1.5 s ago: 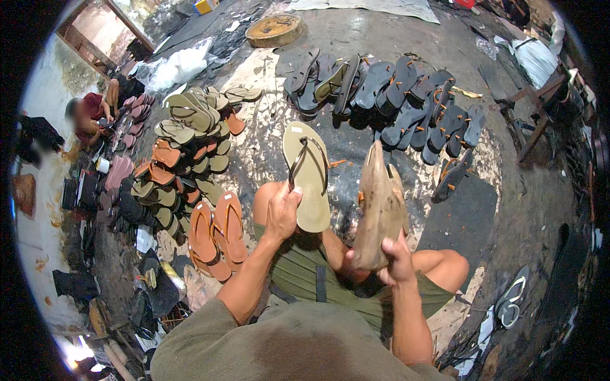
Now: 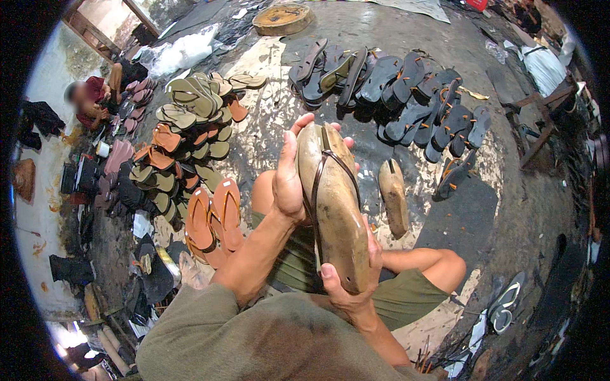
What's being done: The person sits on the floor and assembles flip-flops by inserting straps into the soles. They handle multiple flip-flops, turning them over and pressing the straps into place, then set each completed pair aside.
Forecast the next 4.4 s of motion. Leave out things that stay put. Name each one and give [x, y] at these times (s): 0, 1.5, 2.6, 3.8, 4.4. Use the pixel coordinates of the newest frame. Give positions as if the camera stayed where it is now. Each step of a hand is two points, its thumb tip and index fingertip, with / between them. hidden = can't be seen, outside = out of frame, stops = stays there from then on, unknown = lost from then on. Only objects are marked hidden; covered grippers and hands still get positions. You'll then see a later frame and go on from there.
olive flip-flop with dark straps: [322, 205] [336, 257] [331, 240] [346, 197] [332, 157]
wooden shoe last: [335, 210] [351, 277] [302, 263] hidden [361, 175]
left hand: [288, 132]/[315, 117] [309, 285]/[302, 266] [283, 287]/[278, 217] [338, 237]/[330, 198] [321, 207]/[299, 162]
right hand: [326, 264]/[369, 231] [382, 206]/[366, 208] [358, 276]/[335, 284] [362, 246]/[357, 219] [337, 224]/[368, 190]

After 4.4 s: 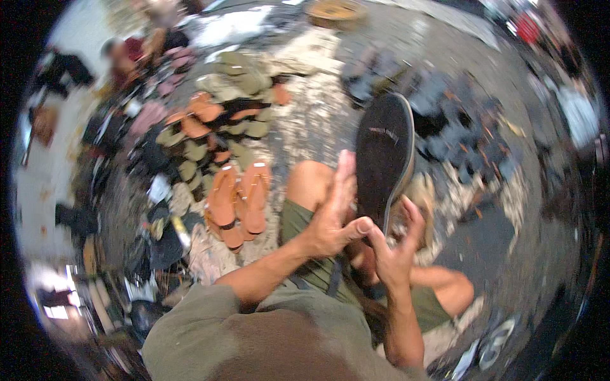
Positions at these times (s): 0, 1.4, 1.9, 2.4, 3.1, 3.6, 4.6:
olive flip-flop with dark straps: hidden [415, 80] [420, 229] [393, 271] [393, 267] [391, 254] [389, 172]
wooden shoe last: [422, 205] [422, 205] [422, 205] [422, 205] [422, 205] [422, 205] [383, 200]
left hand: [366, 209]/[348, 159] [409, 102]/[387, 85] [401, 224]/[407, 186] [381, 264]/[391, 249] [379, 253]/[386, 238] [392, 248]/[393, 210] [356, 200]/[359, 174]
right hand: [374, 228]/[408, 201] [436, 248]/[444, 240] [424, 222]/[428, 209] [398, 254]/[399, 239] [396, 261]/[402, 245] [404, 239]/[409, 228] [375, 250]/[406, 224]

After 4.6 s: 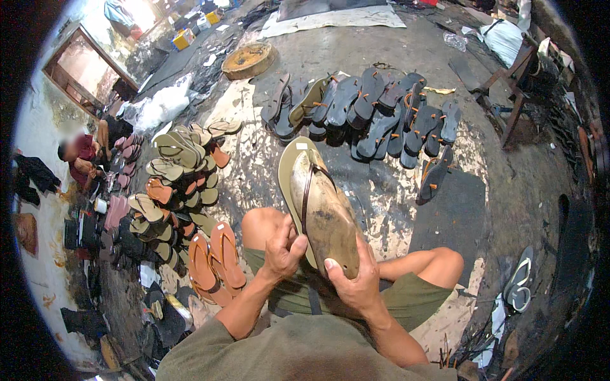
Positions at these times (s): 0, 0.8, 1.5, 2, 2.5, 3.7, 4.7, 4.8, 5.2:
olive flip-flop with dark straps: [298, 195] [314, 219] [320, 274] [317, 232] [330, 219] hidden hidden hidden hidden
wooden shoe last: [327, 217] [321, 230] [298, 287] [299, 248] hidden [376, 212] stops
tan flip-flop with orange straps and black sole: [434, 175] [434, 175] [434, 175] [434, 175] [434, 175] [434, 175] [357, 232] [350, 240] [330, 273]
left hand: [296, 228]/[293, 204] [331, 246]/[303, 210] [275, 307]/[280, 260] [273, 264]/[304, 200] [329, 260]/[307, 218] [160, 156]/[159, 157] [348, 224]/[351, 211] [337, 223]/[338, 210] [341, 256]/[345, 236]
right hand: [329, 263]/[350, 230] [325, 259]/[337, 223] [340, 309]/[329, 315] [346, 280]/[305, 268] [342, 257]/[344, 232] [390, 208]/[400, 199] [386, 222]/[372, 224] [383, 227]/[378, 221] [368, 245]/[362, 239]

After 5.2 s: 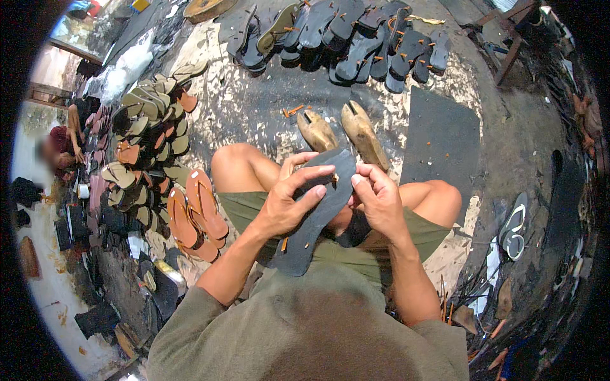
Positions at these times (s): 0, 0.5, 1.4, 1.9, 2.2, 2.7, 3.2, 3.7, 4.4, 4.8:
wooden shoe last: [316, 131] [316, 131] [316, 131] [316, 131] [319, 136] [321, 140] [296, 158] [248, 153] [295, 198] [280, 226]
tan flip-flop with orange straps and black sole: [315, 211] [317, 222] [286, 180] [316, 181] [313, 168] [272, 138] [274, 116] [267, 147] [296, 182] [306, 221]
left hand: [323, 191]/[325, 167] [322, 199]/[320, 188] [280, 187]/[278, 162] [292, 204]/[302, 188] [280, 190]/[286, 172] [266, 153]/[257, 138] [273, 155]/[258, 129] [196, 93]/[227, 65] [312, 218]/[278, 177] [251, 242]/[257, 204]
right hand: [354, 176]/[345, 169] [337, 193]/[335, 181] [325, 159]/[342, 139] [333, 131]/[322, 127] [330, 122]/[322, 118] [329, 158]/[335, 145] [312, 207]/[324, 176] [302, 217]/[327, 173] [308, 180]/[307, 149] [325, 241]/[315, 260]

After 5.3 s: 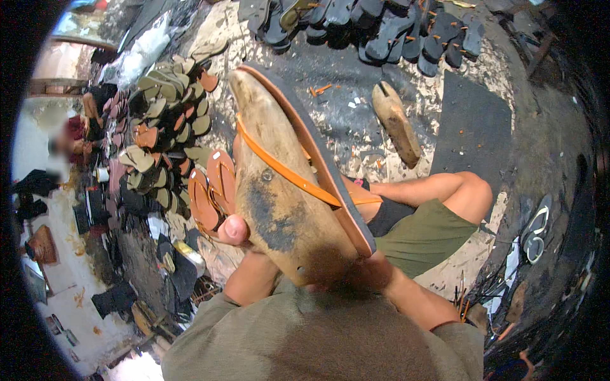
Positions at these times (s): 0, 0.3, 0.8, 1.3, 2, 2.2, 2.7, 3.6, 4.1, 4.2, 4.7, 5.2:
wooden shoe last: [286, 186] hidden hidden hidden [345, 115] [358, 117] stops
tan flip-flop with orange straps and black sole: [313, 164] [331, 135] [296, 124] [310, 115] [194, 178] [216, 191] stops
tan flip-flop with orange straps and black sole: [439, 37] [439, 37] [439, 37] [439, 37] [439, 37] [439, 37] [455, 35] [432, 34] [355, 204] [345, 209] [343, 152] [267, 118]
left hand: [228, 223]/[268, 130] [300, 179]/[307, 135] [304, 170]/[294, 137] [303, 148]/[298, 123] [173, 181]/[179, 174] [167, 209]/[165, 208] [194, 148]/[196, 136] [304, 93]/[303, 68] [350, 186]/[349, 174] [346, 189]/[341, 182] [351, 206]/[322, 143] [261, 136]/[270, 129]
right hand: [367, 222]/[320, 229] [354, 213]/[351, 163] [331, 187]/[352, 151] [361, 155]/[355, 128] [360, 133]/[371, 113] [420, 73]/[423, 75] [449, 53]/[459, 52] [446, 137]/[452, 117] [356, 177]/[358, 152] [353, 183]/[356, 162] [363, 127]/[361, 116] [368, 150]/[369, 128]

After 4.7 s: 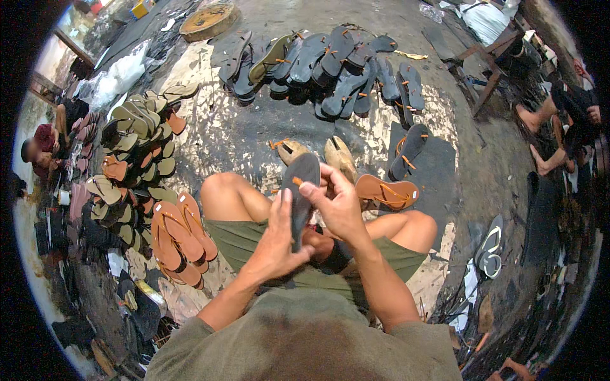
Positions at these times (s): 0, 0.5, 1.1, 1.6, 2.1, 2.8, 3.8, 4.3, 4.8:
wooden shoe last: [292, 152] [316, 169] [267, 185] [266, 185] [270, 261] [266, 257] [263, 263] stops
tan flip-flop with orange straps and black sole: [301, 200] [236, 167] [246, 164] [263, 169] [289, 244] [280, 238] [284, 244] [283, 242] [283, 247]
left hand: [308, 247]/[283, 191] [229, 182]/[236, 177] [195, 161]/[214, 134] [255, 185]/[227, 151] [246, 276]/[248, 234] [254, 284]/[230, 235] [236, 285]/[243, 232] [227, 289]/[238, 230] [244, 285]/[236, 237]
right hand: [319, 178]/[317, 169] [322, 198]/[323, 179] [280, 238]/[296, 199] [268, 244]/[290, 206] [313, 266]/[298, 279] [302, 273]/[300, 257] [304, 281]/[305, 276] [305, 272]/[308, 278] [320, 278]/[315, 290]

